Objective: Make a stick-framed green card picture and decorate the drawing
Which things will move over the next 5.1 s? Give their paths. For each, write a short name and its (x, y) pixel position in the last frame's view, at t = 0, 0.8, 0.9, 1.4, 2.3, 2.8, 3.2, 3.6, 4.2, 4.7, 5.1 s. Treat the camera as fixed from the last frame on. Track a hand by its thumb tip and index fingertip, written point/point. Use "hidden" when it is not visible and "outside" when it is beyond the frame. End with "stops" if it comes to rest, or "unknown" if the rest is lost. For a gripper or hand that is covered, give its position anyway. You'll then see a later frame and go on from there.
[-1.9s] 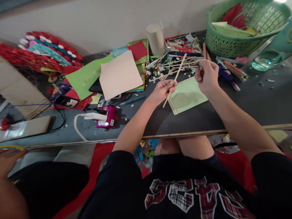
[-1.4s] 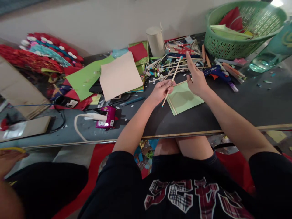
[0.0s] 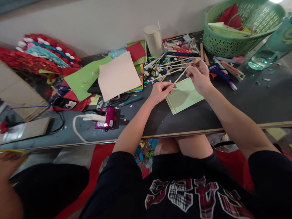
long wooden stick: (178, 80) (178, 81) (178, 81) (177, 81) (172, 74) (175, 80) (180, 84) (180, 78) (179, 82) (186, 101) (185, 103)
left hand: (176, 85)/(175, 90) (175, 85)/(173, 89) (175, 85)/(174, 89) (175, 83)/(174, 88) (162, 79)/(163, 80) (168, 82)/(168, 80) (165, 81)/(165, 73) (165, 88)/(163, 82) (165, 87)/(165, 83) (162, 81)/(164, 80) (162, 82)/(163, 83)
right hand: (183, 63)/(191, 64) (182, 70)/(187, 66) (182, 71)/(187, 67) (184, 74)/(186, 72) (185, 73)/(181, 67) (181, 79)/(179, 80) (198, 87)/(197, 87) (196, 88)/(198, 89) (196, 90)/(196, 90) (205, 95)/(205, 97) (204, 101)/(203, 101)

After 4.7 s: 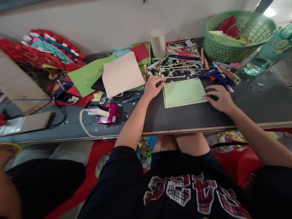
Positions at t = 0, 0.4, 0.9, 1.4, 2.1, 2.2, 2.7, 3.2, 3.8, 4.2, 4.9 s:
long wooden stick: (186, 101) (186, 104) (186, 103) (188, 99) (184, 92) (184, 91) (185, 91) (186, 87) (175, 89) stops
blue hot glue gun: (213, 74) (213, 74) (213, 74) (213, 74) (213, 74) (213, 74) (213, 74) (226, 55) (183, 88) (183, 89) (187, 86)
left hand: (164, 81)/(165, 81) (164, 83)/(165, 84) (165, 86)/(167, 86) (167, 88)/(168, 86) (169, 86)/(169, 87) (172, 89)/(170, 89) (173, 93)/(172, 92) (174, 89)/(174, 90) (175, 90)/(175, 89) (172, 98)/(171, 79) (171, 98)/(170, 77)
right hand: (204, 97)/(204, 98) (203, 102)/(202, 101) (204, 100)/(204, 102) (208, 95)/(207, 97) (200, 90)/(199, 91) (200, 86)/(199, 87) (209, 82)/(220, 70) (218, 69)/(227, 61) (185, 94)/(188, 91) (185, 94)/(188, 89) (184, 92)/(189, 89)

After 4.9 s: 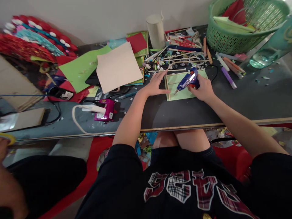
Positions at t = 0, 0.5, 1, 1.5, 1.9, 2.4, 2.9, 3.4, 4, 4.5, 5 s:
blue hot glue gun: (188, 80) (188, 80) (186, 81) (186, 82) (186, 81) (185, 82) (183, 83) (183, 83) (189, 82) (228, 79) (227, 78)
left hand: (171, 93)/(170, 70) (170, 102)/(169, 71) (170, 103)/(170, 71) (169, 101)/(172, 74) (169, 102)/(173, 78) (170, 85)/(172, 80) (170, 85)/(172, 80) (170, 85)/(172, 81) (169, 85)/(171, 81) stops
right hand: (185, 87)/(191, 83) (186, 87)/(190, 84) (186, 89)/(189, 83) (186, 89)/(190, 85) (186, 89)/(189, 84) (186, 88)/(187, 83) (186, 89)/(185, 82) (188, 88)/(185, 82) (190, 88)/(191, 82) (225, 86)/(228, 83) (227, 84)/(228, 82)

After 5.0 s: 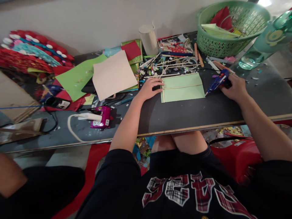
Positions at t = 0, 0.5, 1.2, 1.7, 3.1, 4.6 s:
long wooden stick: (182, 87) (182, 87) (182, 87) (182, 87) (182, 98) (183, 99)
blue hot glue gun: (219, 80) (220, 81) (221, 63) (214, 69) (217, 70) (217, 70)
right hand: (219, 86)/(221, 83) (221, 85)/(223, 84) (219, 70)/(235, 54) (213, 72)/(217, 62) (190, 91)/(186, 97) (191, 93)/(189, 95)

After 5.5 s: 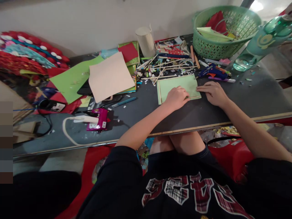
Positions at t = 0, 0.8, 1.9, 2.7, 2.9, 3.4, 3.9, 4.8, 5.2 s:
long wooden stick: (192, 98) (192, 98) (192, 98) (192, 98) (192, 98) (192, 98) (192, 98) (178, 107) (181, 105)
light green card with stick border: (178, 88) (178, 88) (178, 88) (178, 88) (178, 88) (178, 88) (178, 88) (176, 95) (172, 98)
left hand: (189, 99)/(187, 99) (189, 99)/(188, 100) (189, 99)/(186, 101) (160, 90)/(163, 90) (161, 91)/(163, 90) (162, 90)/(163, 89) (162, 91)/(163, 89) (161, 94)/(161, 95) (164, 109)/(161, 107)
right hand: (205, 92)/(194, 91) (204, 93)/(193, 90) (204, 93)/(194, 90) (202, 92)/(194, 90) (178, 97)/(174, 97) (166, 101)/(165, 104) (166, 101)/(165, 104) (188, 87)/(184, 85) (214, 78)/(217, 69)

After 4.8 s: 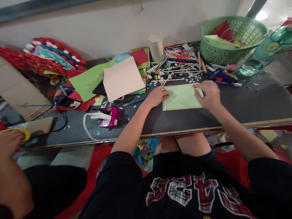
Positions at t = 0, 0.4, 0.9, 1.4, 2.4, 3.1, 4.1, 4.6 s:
long wooden stick: (184, 108) (190, 107) (198, 105) (200, 102) stops
light green card with stick border: (182, 97) (179, 100) (182, 104) (179, 104) (179, 104) (184, 106) (183, 108) (183, 108)
blue hot glue gun: (219, 76) (217, 77) (218, 71) (211, 64) (212, 64) (214, 63) (219, 60) (216, 61)
short wooden stick: (164, 83) (164, 83) (164, 83) (153, 104) (175, 88) (181, 90) (183, 88) (183, 88)
left hand: (169, 96)/(168, 97) (171, 110)/(168, 109) (171, 106)/(175, 108) (155, 100)/(154, 102) (175, 87)/(177, 89) (174, 92)/(176, 91) (173, 70)/(174, 69) (158, 62)/(154, 56)
right hand: (195, 90)/(191, 88) (220, 82)/(223, 73) (217, 78)/(225, 69) (208, 74)/(214, 65) (207, 70)/(212, 64) (210, 72)/(215, 65) stops

